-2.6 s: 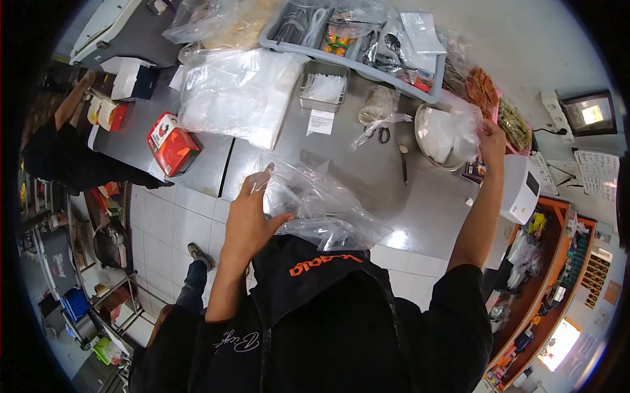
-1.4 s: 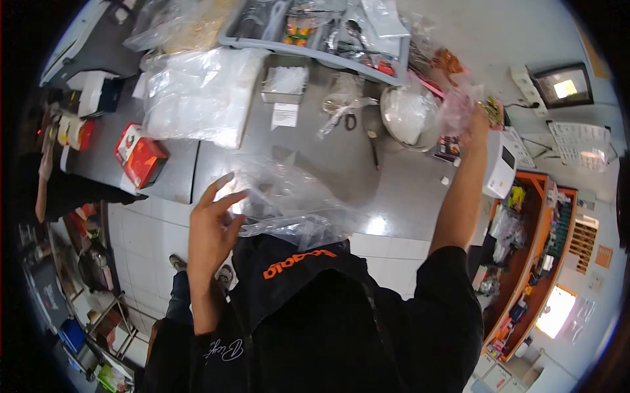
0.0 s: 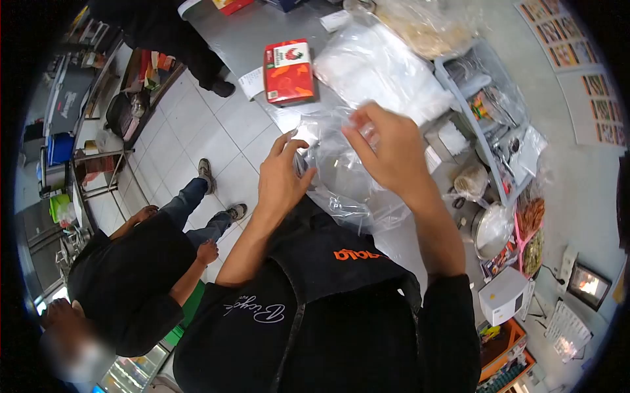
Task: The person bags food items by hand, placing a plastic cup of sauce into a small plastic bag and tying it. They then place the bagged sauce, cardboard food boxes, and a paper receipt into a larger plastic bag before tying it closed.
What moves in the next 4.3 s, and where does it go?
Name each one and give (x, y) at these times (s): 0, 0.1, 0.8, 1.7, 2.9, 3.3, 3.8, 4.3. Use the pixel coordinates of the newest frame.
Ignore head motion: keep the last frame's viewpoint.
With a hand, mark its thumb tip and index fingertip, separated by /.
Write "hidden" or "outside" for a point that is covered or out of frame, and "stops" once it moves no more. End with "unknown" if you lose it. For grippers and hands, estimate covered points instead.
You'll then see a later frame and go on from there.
large clear plastic bag: (349, 177) (321, 167) (321, 167) (321, 167) (408, 207) (402, 205) (403, 219) (417, 210)
red cardboard food box: (289, 72) (288, 71) (312, 88) (324, 112) (473, 264) (428, 227) (455, 234) (411, 212)
long paper receipt: (253, 83) (253, 83) (262, 64) (264, 67) (440, 200) (448, 262) stops
left hand: (312, 172)/(304, 143) (284, 151)/(275, 122) (261, 109)/(260, 77) (268, 119)/(270, 88) (425, 193)/(427, 189) (420, 186)/(416, 192) (410, 224)/(441, 204) (400, 222)/(440, 195)
right hand: (345, 134)/(356, 122) (285, 86)/(307, 66) (285, 98)/(304, 59) (298, 113)/(311, 68) (457, 273)/(519, 276) (420, 255)/(480, 234) (441, 246)/(492, 262) (396, 232)/(437, 211)

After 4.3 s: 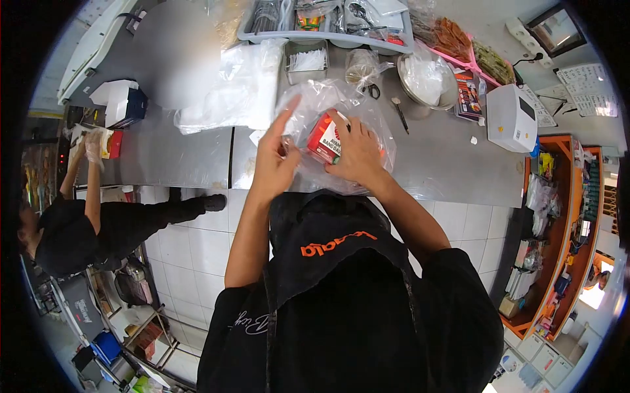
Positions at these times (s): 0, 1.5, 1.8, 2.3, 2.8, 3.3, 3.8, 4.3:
large clear plastic bag: (335, 133) (310, 152) (310, 157) (295, 152) (295, 171) (269, 171) (298, 178) (298, 178)
red cardboard food box: (337, 140) (295, 146) (301, 146) (295, 152) (292, 157) (282, 150) (318, 160) (318, 160)
long paper receipt: (264, 134) (264, 134) (264, 134) (264, 134) (264, 134) (279, 80) (280, 105) (303, 99)
left hand: (291, 152)/(288, 99) (293, 179)/(279, 176) (254, 126)/(226, 114) (231, 129)/(237, 123) (222, 171)/(211, 164) (209, 164)/(215, 123) (248, 100)/(267, 91) (275, 99)/(288, 89)
right hand: (329, 164)/(333, 114) (294, 164)/(310, 122) (314, 183)/(329, 147) (306, 166)/(301, 136) (324, 136)/(337, 132) (287, 90)/(289, 91) (295, 111)/(297, 102) (312, 114)/(317, 84)

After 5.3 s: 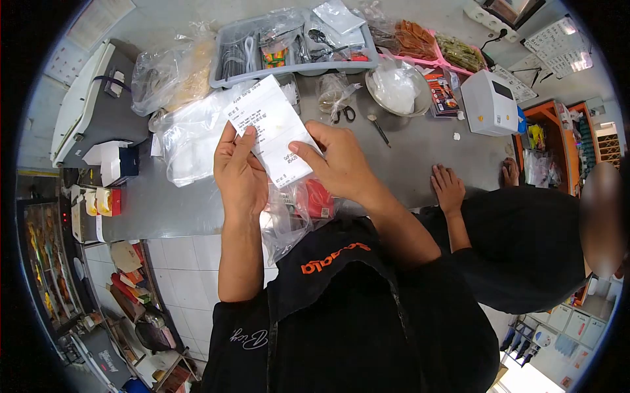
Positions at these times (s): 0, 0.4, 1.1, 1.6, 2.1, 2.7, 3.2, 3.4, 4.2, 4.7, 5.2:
large clear plastic bag: (293, 211) (293, 211) (288, 204) (305, 189) (309, 191) (299, 195) (309, 193) (315, 192) (305, 189) (305, 188) (305, 193)
red cardboard food box: (307, 197) (307, 197) (307, 197) (307, 197) (307, 197) (292, 190) (317, 192) (331, 196) (306, 191) (301, 196) (301, 196)
long paper receipt: (274, 131) (275, 108) (296, 193) (302, 193) (298, 189) (298, 193) (314, 194) (315, 201) (307, 184) (299, 188) (304, 194)
left hand: (249, 127)/(248, 111) (221, 192)/(197, 157) (230, 203)/(238, 193) (301, 208)/(297, 188) (305, 215)/(309, 193) (321, 226)/(320, 218) (290, 194)/(282, 180) (297, 200)/(294, 179) (299, 204)/(300, 191) (311, 212)/(311, 187) (315, 217)/(307, 192)
right hand: (291, 151)/(302, 139) (288, 130)/(285, 131) (306, 196)/(303, 193) (317, 191)/(316, 184) (321, 187)/(314, 176) (325, 191)/(321, 184) (323, 192)/(319, 182) (330, 194)/(315, 181) (322, 187)/(321, 171) (319, 186)/(314, 170) (320, 197)/(319, 179)

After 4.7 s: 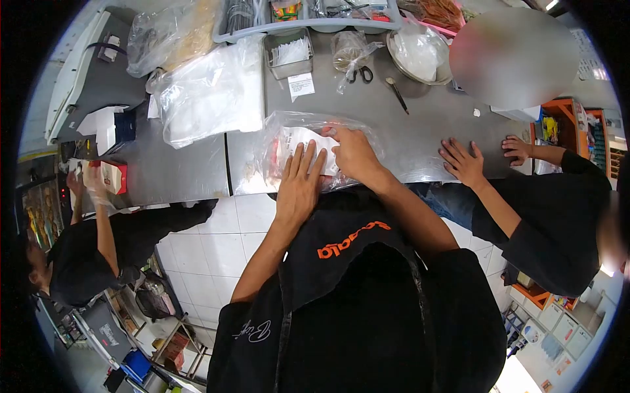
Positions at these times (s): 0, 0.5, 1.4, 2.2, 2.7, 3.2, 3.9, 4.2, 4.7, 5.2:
large clear plastic bag: (315, 150) (314, 156) (318, 158) (323, 157) (296, 160) (321, 162) (303, 153) (300, 149) (316, 161) (308, 166)
red cardboard food box: (307, 157) (307, 157) (307, 157) (310, 156) (305, 156) (308, 161) (308, 161) (308, 161) (308, 161) (342, 158)
long paper receipt: (308, 149) (313, 157) (320, 158) (304, 148) (305, 153) (290, 145) hidden hidden hidden hidden
left hand: (320, 177)/(322, 149) (324, 182)/(318, 154) (322, 178)/(330, 152) (321, 190)/(328, 159) (248, 218)/(152, 164) (331, 182)/(325, 157) (332, 158)/(313, 131) (319, 150)/(315, 137) (332, 195)/(281, 136) (333, 152)/(315, 132)
right hand: (331, 149)/(326, 131) (331, 161)/(331, 141) (344, 165)/(346, 154) (347, 146)/(342, 142) (328, 151)/(321, 145) (311, 152)/(312, 133) (299, 150)/(291, 126) (325, 168)/(326, 118) (293, 165)/(298, 146) (298, 174)/(292, 157)

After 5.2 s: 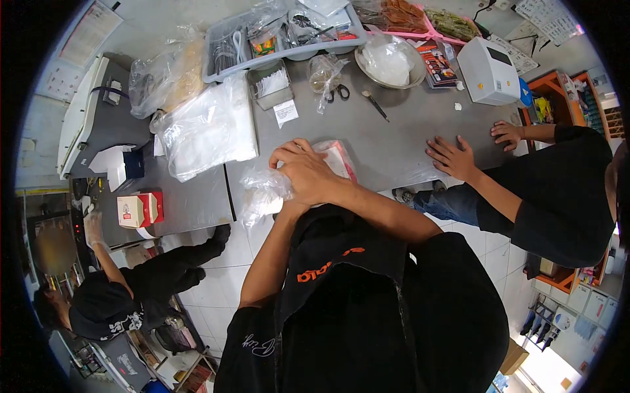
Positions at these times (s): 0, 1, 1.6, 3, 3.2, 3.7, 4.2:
large clear plastic bag: (295, 182) (291, 156) (294, 131) (302, 157) (303, 163) (293, 152) (290, 164)
red cardboard food box: (325, 170) (313, 149) (308, 143) (300, 159) (300, 157) (297, 146) (294, 155)
long paper receipt: hidden (283, 146) (303, 138) (297, 149) (298, 149) (298, 144) (297, 152)
left hand: (317, 166)/(300, 152) (269, 112)/(275, 121) (270, 152)/(264, 145) (296, 171)/(296, 161) (293, 172)/(295, 162) (279, 165)/(277, 152) (273, 160)/(273, 149)
right hand: (284, 188)/(277, 174) (293, 186)/(334, 122) (339, 143)/(304, 158) (309, 151)/(312, 136) (311, 120)/(313, 117) (258, 87)/(256, 86) (286, 140)/(281, 138)

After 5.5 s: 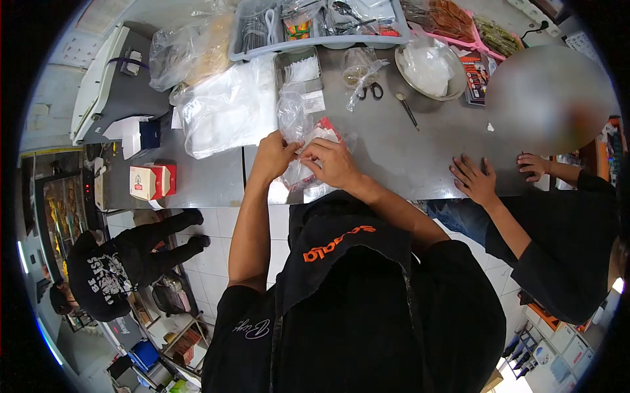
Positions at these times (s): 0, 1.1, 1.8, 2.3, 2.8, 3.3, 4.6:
large clear plastic bag: (308, 152) (310, 163) (308, 153) (306, 155) (303, 156) (303, 149) (289, 151)
small clear bag of twist ties: (360, 70) (360, 70) (360, 70) (360, 70) (360, 70) (360, 70) (369, 91)
left hand: (300, 143)/(292, 146) (299, 159)/(295, 150) (304, 162)/(300, 149) (306, 158)/(301, 142) (299, 157)/(298, 146) (291, 149)/(286, 142) (356, 62)/(352, 69)
right hand: (303, 166)/(306, 156) (310, 152)/(309, 149) (312, 158)/(310, 154) (315, 154)/(313, 151) (308, 133)/(309, 137) (331, 135)/(332, 134) (385, 50)/(387, 40)

